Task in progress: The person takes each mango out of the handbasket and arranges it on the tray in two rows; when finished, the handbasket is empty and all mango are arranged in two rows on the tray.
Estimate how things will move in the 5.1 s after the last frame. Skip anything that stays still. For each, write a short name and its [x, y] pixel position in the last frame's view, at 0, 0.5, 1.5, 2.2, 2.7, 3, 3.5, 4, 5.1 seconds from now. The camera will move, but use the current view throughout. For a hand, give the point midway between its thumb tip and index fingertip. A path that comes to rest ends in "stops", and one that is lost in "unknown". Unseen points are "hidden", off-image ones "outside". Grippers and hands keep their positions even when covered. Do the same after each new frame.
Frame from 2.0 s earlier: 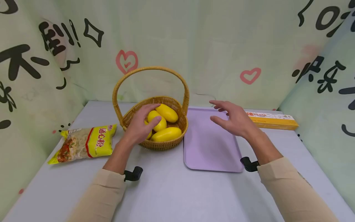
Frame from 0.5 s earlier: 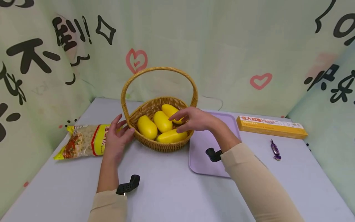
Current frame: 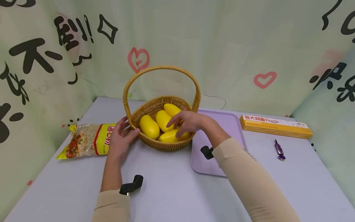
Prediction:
yellow mango: [174, 136] [173, 136] [176, 125] [191, 122] [208, 122] [218, 123] [217, 123] [210, 121] [202, 121]
right hand: [177, 132] [176, 136] [179, 122] [194, 119] [212, 119] [222, 118] [221, 115] [214, 113] [208, 115]

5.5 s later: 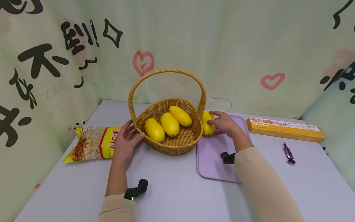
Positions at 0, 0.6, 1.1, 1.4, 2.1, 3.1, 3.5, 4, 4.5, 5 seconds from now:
yellow mango: [181, 116] [181, 116] [181, 116] [181, 116] [181, 116] [179, 115] [178, 114] [175, 107] [174, 104] [178, 107]
right hand: [213, 117] [215, 115] [210, 111] [205, 118] [184, 113] [182, 113] [181, 114] [179, 105] [177, 102] [180, 106]

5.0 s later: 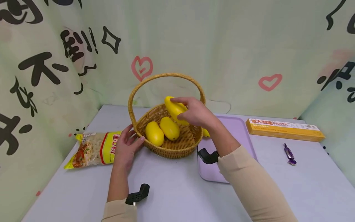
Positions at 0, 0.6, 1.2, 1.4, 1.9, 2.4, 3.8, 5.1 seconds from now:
yellow mango: [177, 110] [190, 113] [211, 110] [221, 108] [233, 113] [234, 124] [225, 126] [226, 126]
right hand: [179, 109] [193, 112] [213, 109] [223, 106] [234, 109] [235, 120] [228, 123] [215, 111]

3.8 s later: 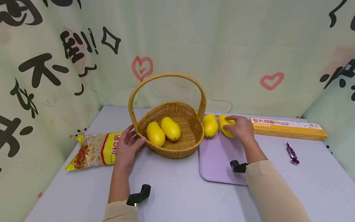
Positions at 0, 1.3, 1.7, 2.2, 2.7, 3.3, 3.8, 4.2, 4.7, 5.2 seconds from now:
yellow mango: [171, 128] [171, 128] [171, 128] [171, 128] [171, 128] [171, 128] [171, 129] [172, 125] [174, 120] [177, 118]
right hand: [229, 122] [216, 111] [204, 114] [187, 111] [177, 112] [174, 117] [172, 123] [173, 120] [177, 114] [179, 112]

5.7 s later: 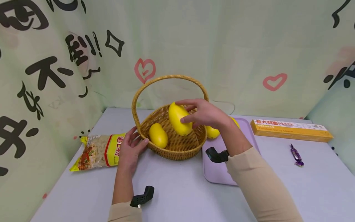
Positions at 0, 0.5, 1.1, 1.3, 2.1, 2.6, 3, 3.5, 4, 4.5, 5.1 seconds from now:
yellow mango: [180, 119] [190, 116] [204, 124] [210, 127] [221, 139] [222, 148] [219, 155] [218, 159] stops
right hand: [184, 113] [194, 110] [208, 117] [213, 120] [224, 131] [223, 140] [220, 147] [219, 150] [218, 150] [218, 146] [215, 137]

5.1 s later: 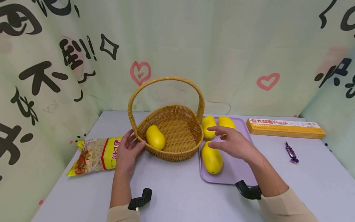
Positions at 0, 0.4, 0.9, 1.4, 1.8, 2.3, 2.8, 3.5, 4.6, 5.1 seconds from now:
yellow mango: [155, 138] [155, 138] [155, 138] [155, 138] [155, 138] [155, 138] [155, 137] [154, 138] [158, 128] [164, 125]
right hand: [211, 137] [205, 131] [190, 123] [175, 118] [167, 121] [162, 124] [160, 130] [157, 138] [161, 128] [167, 124]

